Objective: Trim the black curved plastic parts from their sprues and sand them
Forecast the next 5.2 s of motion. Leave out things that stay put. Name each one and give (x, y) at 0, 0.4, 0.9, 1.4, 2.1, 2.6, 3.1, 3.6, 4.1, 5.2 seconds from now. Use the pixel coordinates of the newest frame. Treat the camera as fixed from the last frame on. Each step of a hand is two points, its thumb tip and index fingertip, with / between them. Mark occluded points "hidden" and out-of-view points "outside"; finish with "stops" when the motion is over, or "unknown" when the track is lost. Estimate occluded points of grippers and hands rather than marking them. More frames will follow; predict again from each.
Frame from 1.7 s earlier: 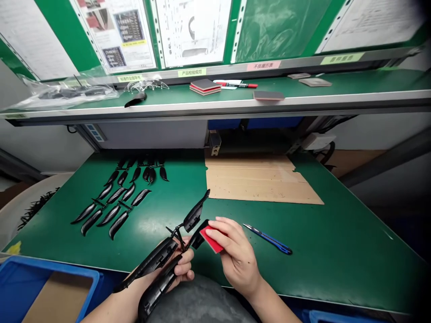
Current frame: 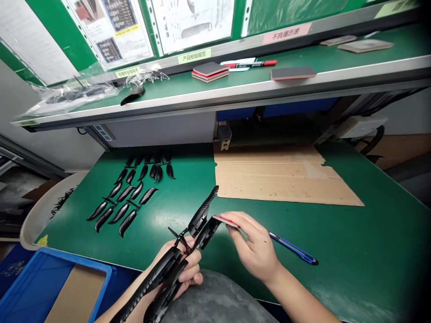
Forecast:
red and grey sanding pad: (226, 221) (229, 224) (219, 231) (226, 224) (223, 223) stops
black plastic sprue with curved parts: (185, 244) (190, 248) (191, 250) (191, 250) (187, 267) (203, 268) (194, 229) (186, 221) (160, 225) (177, 224)
left hand: (194, 237)/(192, 247) (197, 236)/(193, 247) (200, 240)/(203, 247) (200, 238)/(211, 238) (191, 242)/(193, 215) (206, 236)/(190, 248) (191, 215)/(182, 221) (183, 222)/(189, 229) (153, 216)/(148, 229) (189, 229)/(184, 225)
right hand: (230, 228)/(217, 219) (227, 224)/(224, 225) (223, 239)/(212, 228) (231, 231)/(221, 219) (224, 228)/(219, 216) (205, 239)/(206, 239) (219, 216)/(215, 211) (199, 222)/(200, 214) (189, 247)/(186, 219) (196, 246)/(191, 234)

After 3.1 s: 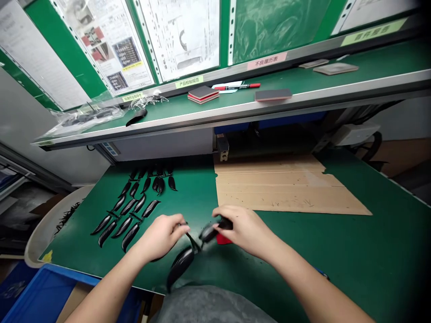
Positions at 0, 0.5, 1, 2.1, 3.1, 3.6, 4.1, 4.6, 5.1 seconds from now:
blue craft knife: (322, 275) (322, 275) (322, 275) (322, 275) hidden hidden (260, 247) (166, 245) (187, 231)
black plastic sprue with curved parts: (193, 240) (188, 233) (167, 237) (187, 235) (101, 174) stops
pair of black curved plastic parts: hidden hidden hidden (199, 237) (191, 243) (186, 246) (186, 262) (184, 264) (184, 265)
left hand: (189, 227)/(181, 233) (182, 234)/(189, 242) (154, 228)/(149, 242) (189, 241)/(185, 238) (126, 221)/(121, 215) (182, 242)/(199, 238) (180, 245)/(195, 240) (186, 248)/(198, 262) (185, 252)/(195, 270)
right hand: (217, 228)/(213, 222) (199, 234)/(200, 226) (190, 261)/(187, 232) (197, 260)/(192, 247) unknown

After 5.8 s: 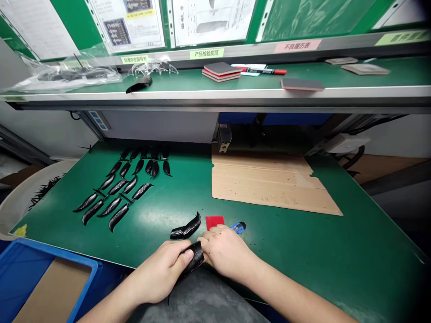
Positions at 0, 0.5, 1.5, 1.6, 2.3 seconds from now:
blue craft knife: (234, 230) (214, 238) (252, 221) (251, 222) (233, 246)
left hand: (194, 251)/(202, 261) (186, 255)/(196, 248) (199, 253)/(201, 268) (200, 252)/(202, 270) (200, 252)/(200, 265)
right hand: (196, 252)/(206, 250) (209, 261)/(200, 245) (203, 276)/(215, 245) (202, 274)/(215, 247) (207, 259)/(208, 248)

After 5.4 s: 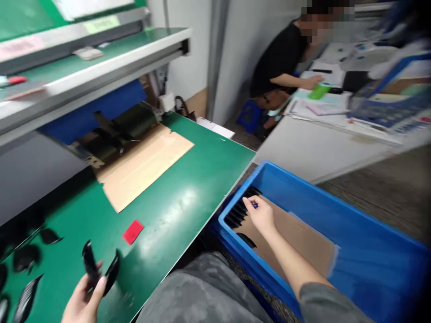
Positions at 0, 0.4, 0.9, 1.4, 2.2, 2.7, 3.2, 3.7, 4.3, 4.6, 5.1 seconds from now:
blue craft knife: (254, 205) (110, 298) (96, 295) (117, 262) (87, 288) (154, 231) (112, 277) (104, 265) (115, 265) (72, 306) (74, 309)
black curved plastic part: (90, 264) outside outside outside (43, 314) (60, 288) (70, 288) outside outside outside outside
black curved plastic part: (112, 271) (112, 271) (112, 271) (112, 271) (112, 271) (112, 271) (86, 271) (62, 317) (75, 315) (69, 315) (70, 315)
left hand: (110, 273)/(106, 263) outside/(73, 298) outside outside (60, 316)/(57, 292) (72, 282)/(78, 274) (78, 285)/(86, 268) outside/(44, 315) outside/(55, 311) outside/(50, 309) outside/(49, 312)
right hand: (245, 198)/(246, 203) outside/(90, 312) outside outside/(103, 309) (55, 322)/(91, 302) (128, 260)/(132, 254) (97, 294)/(106, 286) outside/(80, 297) outside/(105, 308) outside/(81, 310) outside/(89, 309)

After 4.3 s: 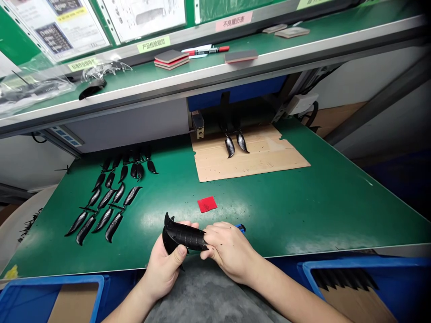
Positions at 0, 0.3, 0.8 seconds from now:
blue craft knife: (237, 230) (211, 233) (210, 236)
right hand: (200, 257)/(211, 251) (206, 251)/(204, 238) (207, 249)/(209, 243)

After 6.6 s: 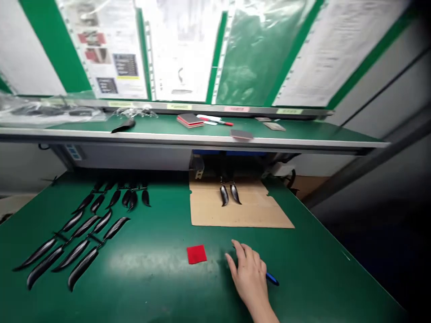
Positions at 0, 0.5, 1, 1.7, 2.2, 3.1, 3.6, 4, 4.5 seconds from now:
red and grey sanding pad: (197, 254) (197, 254) (199, 253) (188, 258) (194, 258) (191, 247) (199, 264) (204, 253) (203, 258)
black plastic sprue with curved parts: (228, 182) (245, 184) (215, 208) (160, 261) (166, 265) (163, 265) (164, 273) (168, 277) (165, 268)
right hand: (228, 257)/(233, 242) (236, 263)/(235, 258) (207, 256)/(203, 246) (185, 264)/(179, 244) (192, 274)/(184, 254) (194, 270)/(182, 255) (208, 261)/(198, 246) (201, 252)/(195, 241) (196, 258)/(187, 260)

